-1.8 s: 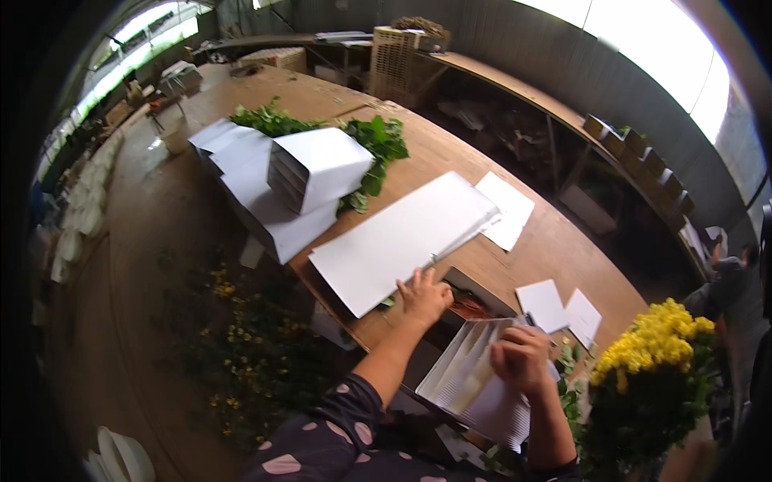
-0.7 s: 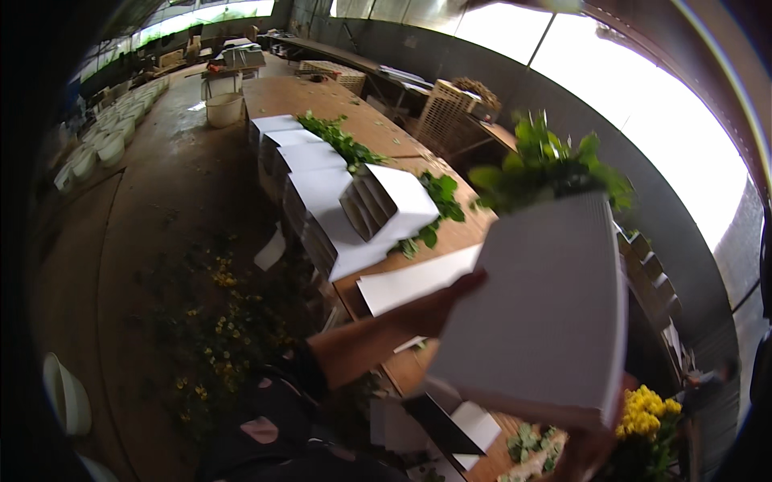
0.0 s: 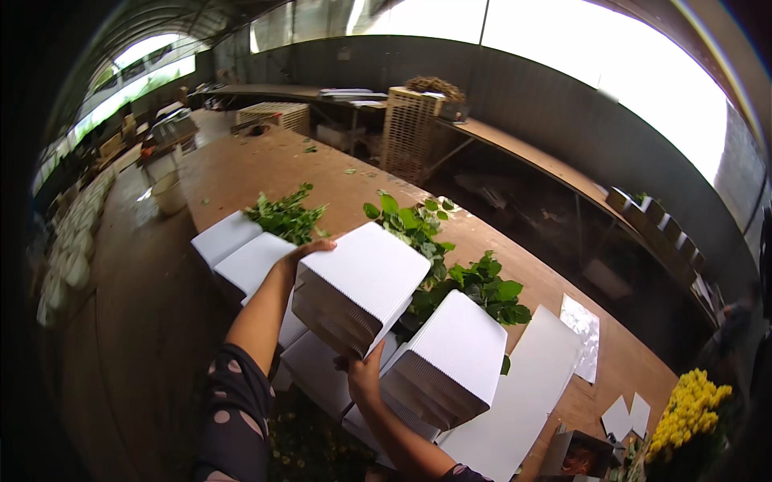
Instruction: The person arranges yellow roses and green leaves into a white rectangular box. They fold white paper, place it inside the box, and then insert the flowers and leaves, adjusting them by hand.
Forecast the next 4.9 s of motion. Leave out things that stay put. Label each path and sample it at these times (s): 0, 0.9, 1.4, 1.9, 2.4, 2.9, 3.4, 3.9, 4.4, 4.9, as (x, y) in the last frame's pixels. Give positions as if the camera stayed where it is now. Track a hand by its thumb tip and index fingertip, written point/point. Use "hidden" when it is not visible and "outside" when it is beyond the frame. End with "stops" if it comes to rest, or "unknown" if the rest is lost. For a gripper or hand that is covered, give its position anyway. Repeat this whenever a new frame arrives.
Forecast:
rose bouquet wrapped in white corrugated paper: (359, 287) (378, 277) stops
small white square card: (616, 418) (622, 421) (604, 416) (624, 399) (654, 413) (624, 400) (542, 420) (551, 394) (673, 378) (648, 435)
long white corrugated paper sheet: (521, 392) (521, 392) (521, 392) (519, 390) (523, 396) (564, 458) (523, 473) (523, 447) (636, 422) (626, 470)
metal packing tray with rubber bands: (577, 458) (577, 458) (577, 458) (577, 458) (577, 458) (577, 458) (577, 458) (591, 477) outside (579, 455)
left hand: (331, 244)/(347, 243) outside/(491, 461) outside/(473, 458) outside/(473, 459) (482, 481)/(485, 466) (592, 469)/(580, 457) (527, 428)/(524, 435) (536, 383)/(538, 388) (653, 368)/(657, 375) (631, 445)/(634, 436)
right hand: (349, 347)/(366, 332) (614, 433)/(621, 428) (590, 419)/(595, 412) (616, 410)/(621, 405) (661, 435)/(654, 436) (659, 391)/(650, 400) (564, 416)/(562, 425) (616, 462)/(618, 448) outside outside

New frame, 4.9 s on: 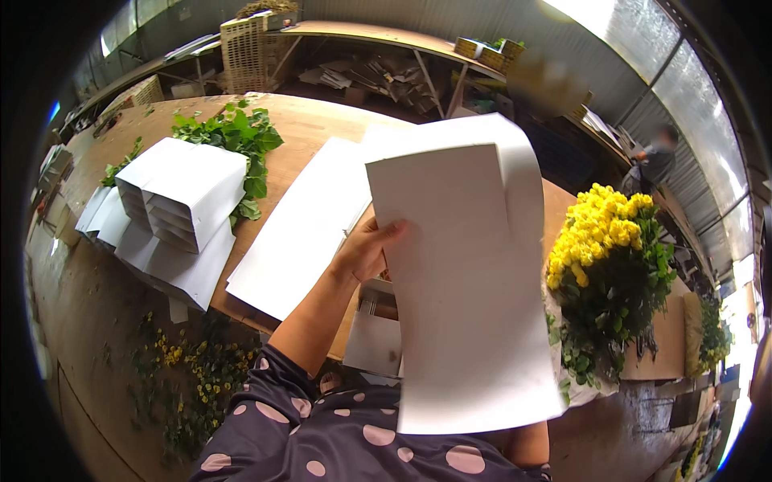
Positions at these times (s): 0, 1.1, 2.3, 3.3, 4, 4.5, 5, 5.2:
small white square card: (437, 205) hidden (398, 335) (410, 329) stops
long white corrugated paper sheet: (470, 277) (414, 339) (428, 337) (447, 325) (446, 322) (439, 328) stops
grey metal stapler: (481, 265) (481, 265) (481, 265) (481, 261) (479, 262) (478, 245) stops
beige wrapping cloth: (579, 380) (579, 380) (579, 380) (579, 380) (579, 380) (579, 380) (608, 350) (595, 361)
left hand: (398, 218)/(415, 211) (368, 337)/(374, 323) (371, 338)/(366, 333) (433, 288)/(438, 284) (430, 289)/(434, 286) (424, 287)/(430, 282) stops
right hand: (523, 361)/(490, 349) (454, 347)/(453, 339) (411, 384)/(414, 384) (477, 269)/(485, 267) (478, 273)/(477, 263) (503, 277)/(513, 272) (537, 335)/(538, 334) (523, 347)/(524, 345)

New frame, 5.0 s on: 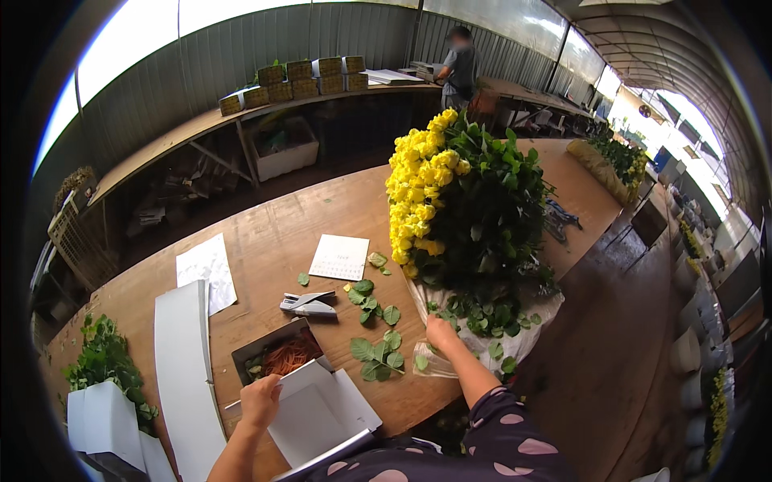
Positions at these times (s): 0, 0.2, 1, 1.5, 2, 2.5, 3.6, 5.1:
long white corrugated paper sheet: (316, 416) (318, 419) (304, 411) (302, 408) (298, 409) (304, 412) (312, 406) (314, 409)
large pile of yellow roses: (464, 202) (463, 210) (453, 221) stops
beige wrapping cloth: (480, 331) (480, 346) (400, 352) stops
pair of yellow roses: hidden hidden (475, 245) (478, 212) (513, 238) (536, 337) (301, 414) hidden
left hand: (280, 388)/(279, 382) (280, 391)/(279, 384) (332, 475)/(344, 448) (319, 477)/(332, 455) (327, 465)/(330, 452) (338, 459)/(353, 446) (359, 457)/(362, 453) (316, 455)/(314, 454)
right hand: (431, 327)/(433, 324) (426, 350)/(427, 346) (487, 226)/(482, 212) (476, 210)/(474, 192) (508, 230)/(513, 220) (513, 321)/(517, 300) (318, 417)/(316, 406) (455, 283)/(453, 271)

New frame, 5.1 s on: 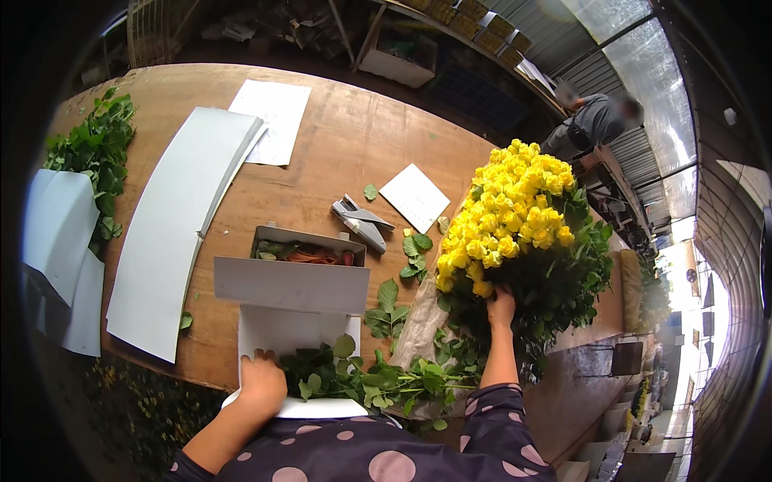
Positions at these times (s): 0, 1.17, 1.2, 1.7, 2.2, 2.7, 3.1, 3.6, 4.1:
pair of yellow roses: (482, 287) (263, 336) (258, 333) (262, 339) (260, 333) stops
single yellow rose: hidden hidden hidden hidden hidden (505, 249) (617, 341) (631, 328) (645, 358)
left hand: (275, 380)/(271, 374) (304, 384)/(299, 379) (307, 386)/(301, 377) (300, 373)/(291, 363) (272, 375)/(273, 368) (265, 369)/(273, 359) (265, 362)/(269, 354) stops
right hand: (492, 295)/(499, 284) (303, 347)/(291, 321) (298, 345)/(286, 319) (299, 349)/(296, 327) (287, 341)/(288, 332) (503, 269)/(503, 260) (604, 328)/(610, 325) (627, 332)/(631, 328) (617, 346)/(621, 338)

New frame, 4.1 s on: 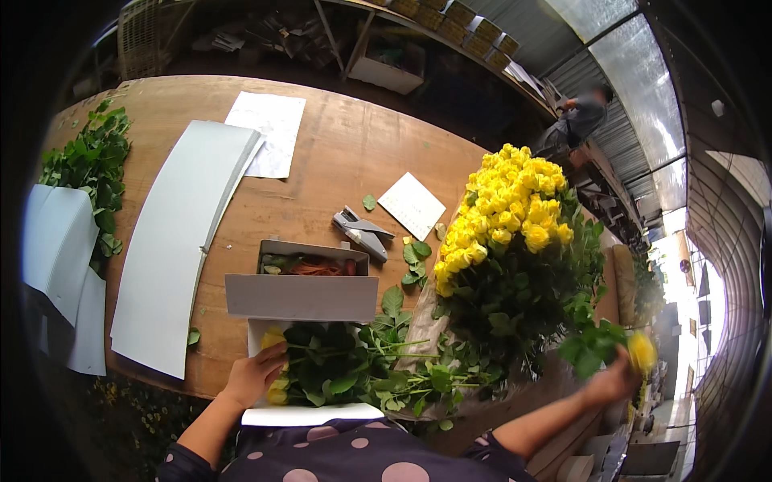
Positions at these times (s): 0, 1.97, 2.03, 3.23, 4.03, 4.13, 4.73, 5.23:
long white corrugated paper sheet: (172, 241) (172, 241) (172, 241) (169, 242) (211, 253) (253, 228) (334, 254) (336, 288)
single yellow rose: (641, 352) (287, 334) (285, 326) (268, 334) hidden hidden hidden hidden
left hand: (278, 371)/(284, 362) (287, 371)/(297, 359) (287, 373)/(298, 360) (184, 367)/(181, 364) (84, 251)/(121, 231) (66, 218)/(99, 199) (286, 327)/(265, 286) (313, 394)/(317, 351)
right hand: (614, 342)/(618, 335) (313, 341)/(313, 335) (306, 333)/(307, 327) (263, 370)/(263, 363) (308, 317)/(289, 294) (361, 325)/(352, 304) (363, 371)/(382, 378) (357, 370)/(381, 379)

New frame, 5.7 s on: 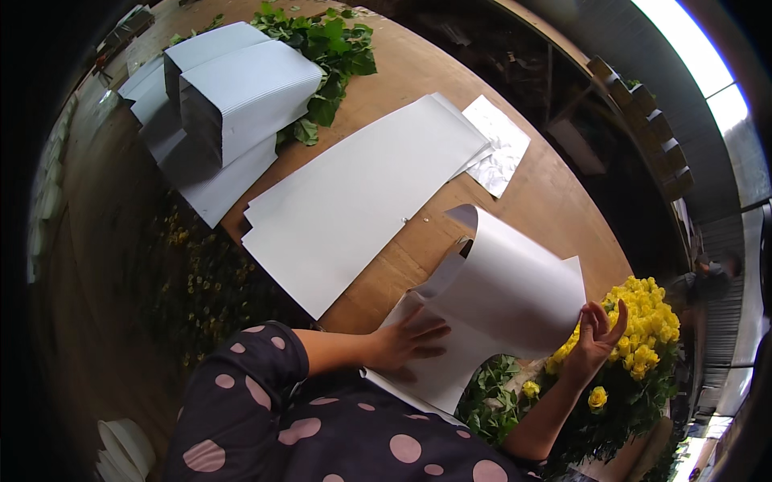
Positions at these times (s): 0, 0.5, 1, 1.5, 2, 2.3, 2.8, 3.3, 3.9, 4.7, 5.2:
long white corrugated paper sheet: (489, 301) (482, 296) (477, 307) (473, 304) (475, 306) (475, 305) (475, 303) (466, 298) (468, 297) (484, 308) (480, 305)
pair of yellow roses: (597, 398) (597, 398) (594, 399) outside (589, 417) (588, 462) (405, 366) (418, 361) (404, 370) (381, 369) (378, 368)
pair of yellow roses: (531, 389) (531, 389) (531, 389) (531, 389) (531, 389) (531, 389) hidden hidden hidden (523, 383) (602, 370)
left hand: (414, 382)/(443, 351) (408, 380)/(438, 352) (399, 379)/(430, 352) stops
right hand: (587, 316)/(619, 302) (450, 304)/(456, 279) (609, 402)/(619, 396) (661, 465)/(662, 464) (581, 419)/(585, 418) (595, 458)/(589, 453) (407, 388)/(424, 374) (437, 371)/(441, 363) (411, 391)/(427, 373) (527, 388)/(525, 385) (602, 376)/(610, 370)

